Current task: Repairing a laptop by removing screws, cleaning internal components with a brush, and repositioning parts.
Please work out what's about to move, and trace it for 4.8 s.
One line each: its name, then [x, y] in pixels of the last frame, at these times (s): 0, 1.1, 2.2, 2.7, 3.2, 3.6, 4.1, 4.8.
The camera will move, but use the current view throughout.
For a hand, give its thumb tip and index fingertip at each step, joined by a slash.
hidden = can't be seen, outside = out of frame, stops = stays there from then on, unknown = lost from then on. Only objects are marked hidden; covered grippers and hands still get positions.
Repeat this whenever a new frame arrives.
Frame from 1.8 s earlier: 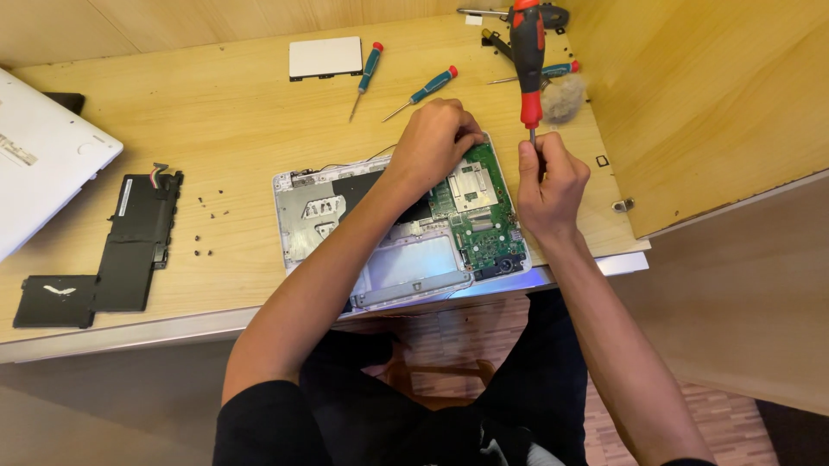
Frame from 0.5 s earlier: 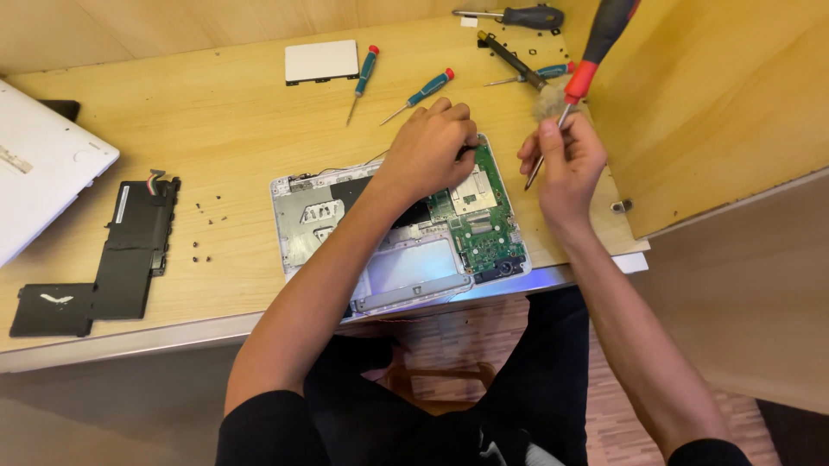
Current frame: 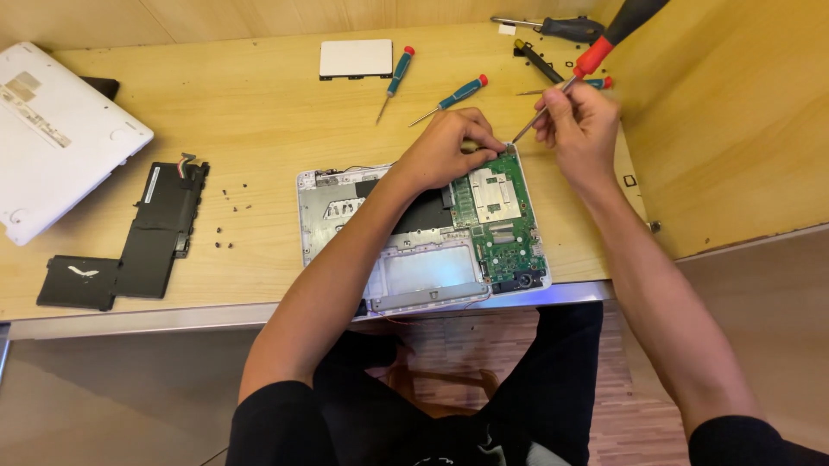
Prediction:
large red and black screwdriver: [598, 52] [566, 76] [553, 77] [546, 78] [547, 81] [540, 73] [593, 127] [487, 84]
left hand: [498, 155]/[509, 149] [496, 152]/[506, 146] [513, 135]/[516, 138] [518, 139]/[526, 130] [508, 144]/[512, 145] [510, 146]/[517, 146] [518, 133]/[532, 92] [179, 121]/[186, 92]
right hand: [549, 87]/[539, 107] [517, 113]/[522, 121] [493, 125]/[505, 125] [497, 125]/[515, 134] [488, 127]/[519, 136] [511, 129]/[516, 126] [521, 119]/[518, 116] [529, 107]/[535, 107]

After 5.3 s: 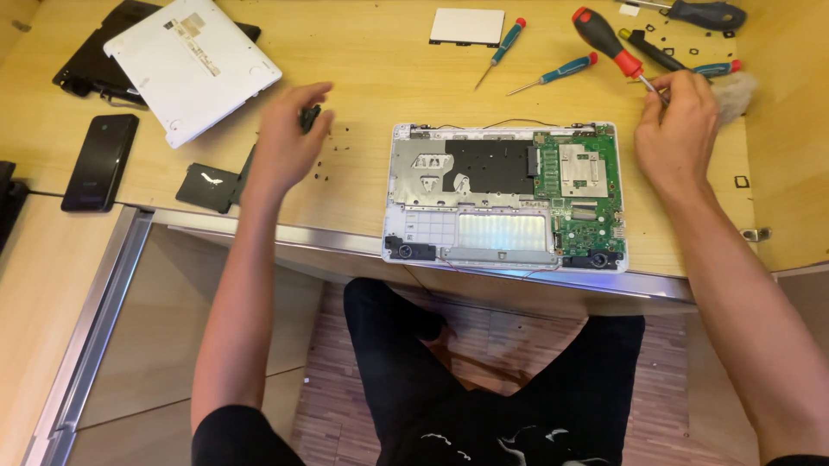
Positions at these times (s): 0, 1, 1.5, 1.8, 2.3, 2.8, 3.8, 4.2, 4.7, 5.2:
large red and black screwdriver: [617, 52] [627, 56] [599, 79] [599, 79] [599, 79] [601, 79] [603, 76] [597, 75] [656, 79] [617, 51]
laptop touchpad module: [466, 27] [452, 63] [490, 178] [500, 213] [506, 226] [510, 228] [514, 239] [504, 238] [511, 232] [513, 227]
small teal screwdriver with red cap: [557, 74] [557, 74] [551, 78] [540, 85] stops
left hand: [328, 111]/[332, 85] [442, 87]/[463, 17] [495, 165]/[505, 123] [526, 216]/[534, 204] [525, 232]/[540, 186] [521, 237]/[535, 187] [511, 280]/[521, 214] [524, 286]/[528, 227] [536, 283]/[531, 222] [332, 149]/[329, 135]
right hand: [654, 95]/[652, 92] [668, 98]/[667, 83] [654, 104]/[652, 96] [654, 102]/[652, 97] [657, 102]/[652, 97] [658, 102]/[652, 97] [659, 98]/[652, 94] [654, 96]/[648, 93] [666, 90]/[654, 88] [651, 94]/[640, 96]

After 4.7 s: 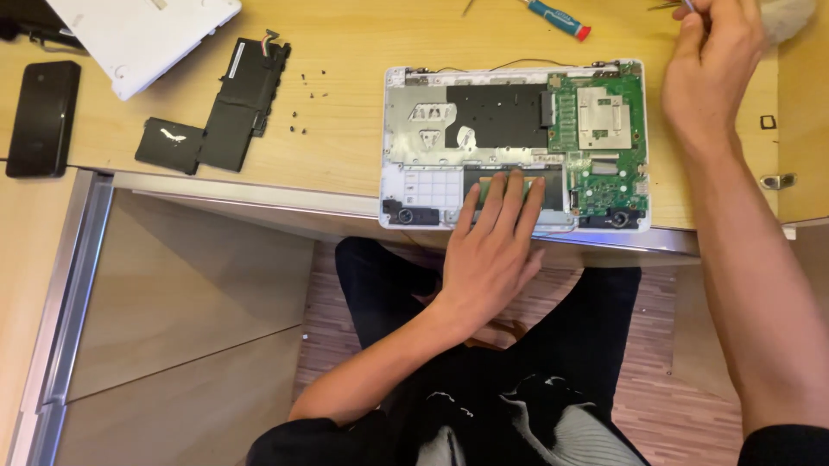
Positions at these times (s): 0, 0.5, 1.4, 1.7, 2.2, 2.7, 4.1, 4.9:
large red and black screwdriver: [686, 5] outside outside outside outside outside outside [611, 2]
tiny black screw: [293, 129] hidden hidden hidden [347, 121] hidden [319, 131] hidden
left hand: [540, 246]/[538, 181] [305, 96]/[301, 78] [294, 76]/[301, 79] [291, 74]/[289, 87] [349, 126]/[349, 130] [279, 102]/[281, 109] [312, 133]/[313, 134] [459, 154]/[455, 174]
right hand: [697, 19]/[683, 18] [678, 25]/[664, 28] [670, 27]/[657, 28] [670, 28]/[658, 29] [667, 31]/[656, 32] [665, 31]/[652, 29] [664, 33]/[651, 33] [662, 38]/[651, 34]

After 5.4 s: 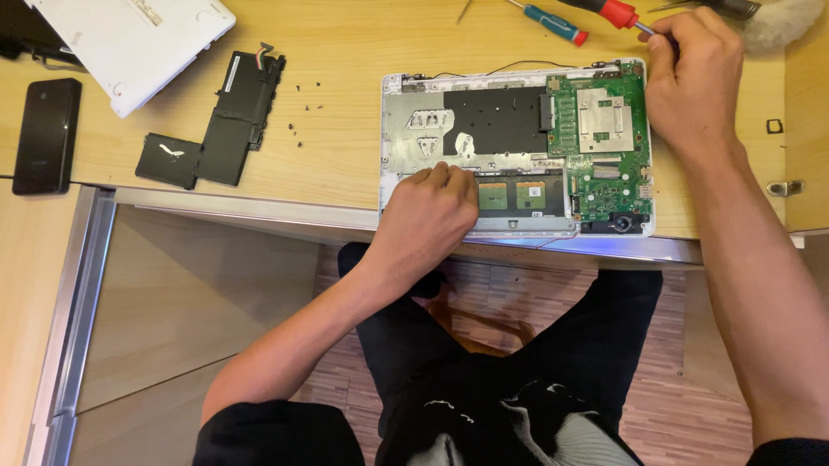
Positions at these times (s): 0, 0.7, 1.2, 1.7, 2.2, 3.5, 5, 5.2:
large red and black screwdriver: [609, 9] [540, 28] [534, 56] [525, 78] [511, 83] [495, 95] outside outside
left hand: [448, 191]/[454, 203] [452, 194]/[460, 180] [451, 194]/[460, 182] [449, 193]/[458, 183] [439, 176]/[451, 167] [479, 171]/[477, 159] [264, 168]/[277, 152] [271, 182]/[270, 156]
right hand: [659, 40]/[648, 38] [492, 113]/[485, 115] [480, 138]/[476, 134] [474, 148]/[468, 143] [466, 156]/[468, 151] [453, 173]/[464, 164] outside outside/[625, 4]

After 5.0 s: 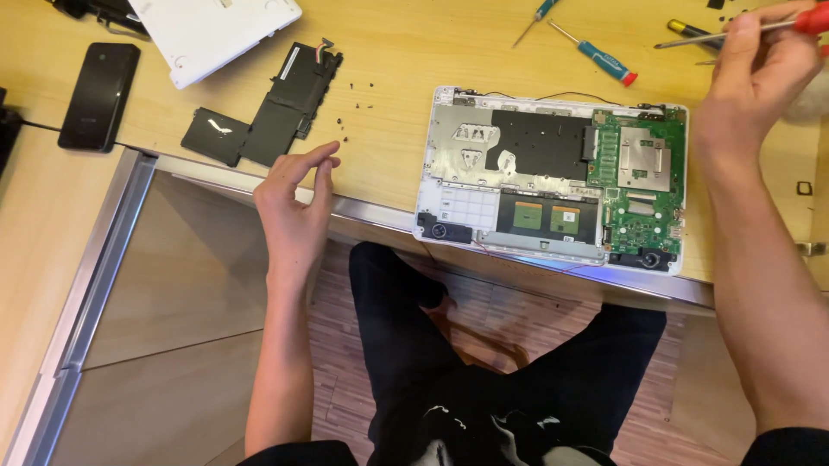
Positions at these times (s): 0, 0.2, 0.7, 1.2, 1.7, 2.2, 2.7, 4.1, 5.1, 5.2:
large red and black screwdriver: [803, 21] [756, 37] [748, 37] [758, 31] [775, 34] [766, 36] [758, 41] [641, 93] [623, 124] [629, 120]
tiny black screw: [346, 138] [346, 138] [346, 138] [413, 149] hidden hidden hidden hidden hidden hidden
left hand: [324, 161]/[339, 148] [322, 175]/[326, 150] [339, 163]/[331, 139] [411, 157]/[410, 155] [538, 192]/[539, 199] [507, 212]/[530, 215] [537, 217]/[548, 195] [545, 216]/[551, 198] [570, 187]/[560, 183] [572, 185]/[563, 181]
right hand: [751, 21]/[755, 28] [693, 47]/[684, 59] [698, 41]/[691, 54] [698, 45]/[693, 59] [701, 45]/[693, 60] [700, 43]/[692, 58] [696, 46]/[689, 59] [566, 166]/[566, 165] [545, 189]/[566, 180] [548, 181]/[561, 180]

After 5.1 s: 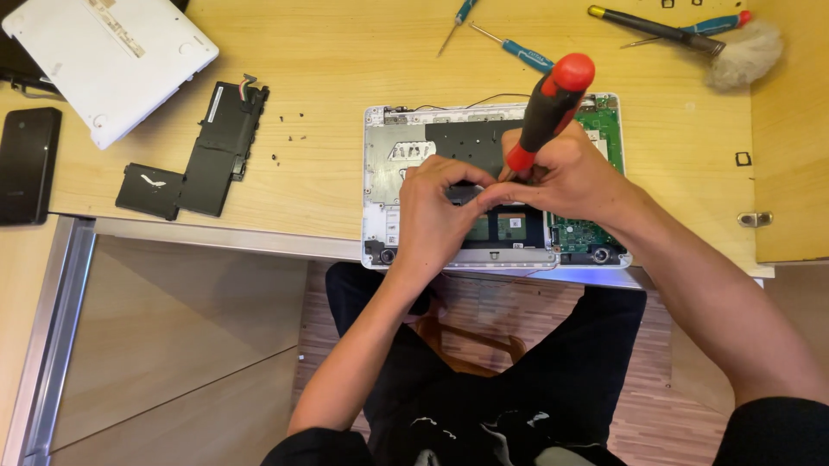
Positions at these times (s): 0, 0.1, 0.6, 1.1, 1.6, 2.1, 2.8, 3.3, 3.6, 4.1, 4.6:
large red and black screwdriver: [544, 122] [549, 118] [527, 135] [527, 156] [495, 132] [533, 134] outside outside [649, 5] [645, 13] [691, 16]
tiny black screw: [273, 157] [273, 157] [273, 157] [273, 157] [273, 157] [273, 157] [273, 157] [275, 150] [304, 142] hidden hidden
left hand: [505, 191]/[495, 189] [507, 189]/[498, 187] [513, 209]/[500, 184] [494, 198]/[515, 193] [498, 187]/[500, 180] [509, 191]/[492, 192] [254, 176]/[257, 161] [265, 151]/[269, 156] [303, 143]/[300, 146] [537, 209]/[526, 206] [531, 226]/[517, 221]
right hand: [480, 198]/[500, 186] [482, 189]/[494, 186] [483, 195]/[496, 183] [494, 194]/[499, 185] [488, 198]/[470, 173] [496, 198]/[493, 185] [622, 6]/[646, 27] [587, 27]/[601, 55] [583, 32]/[611, 56] [573, 42]/[590, 65] [592, 55]/[602, 75]

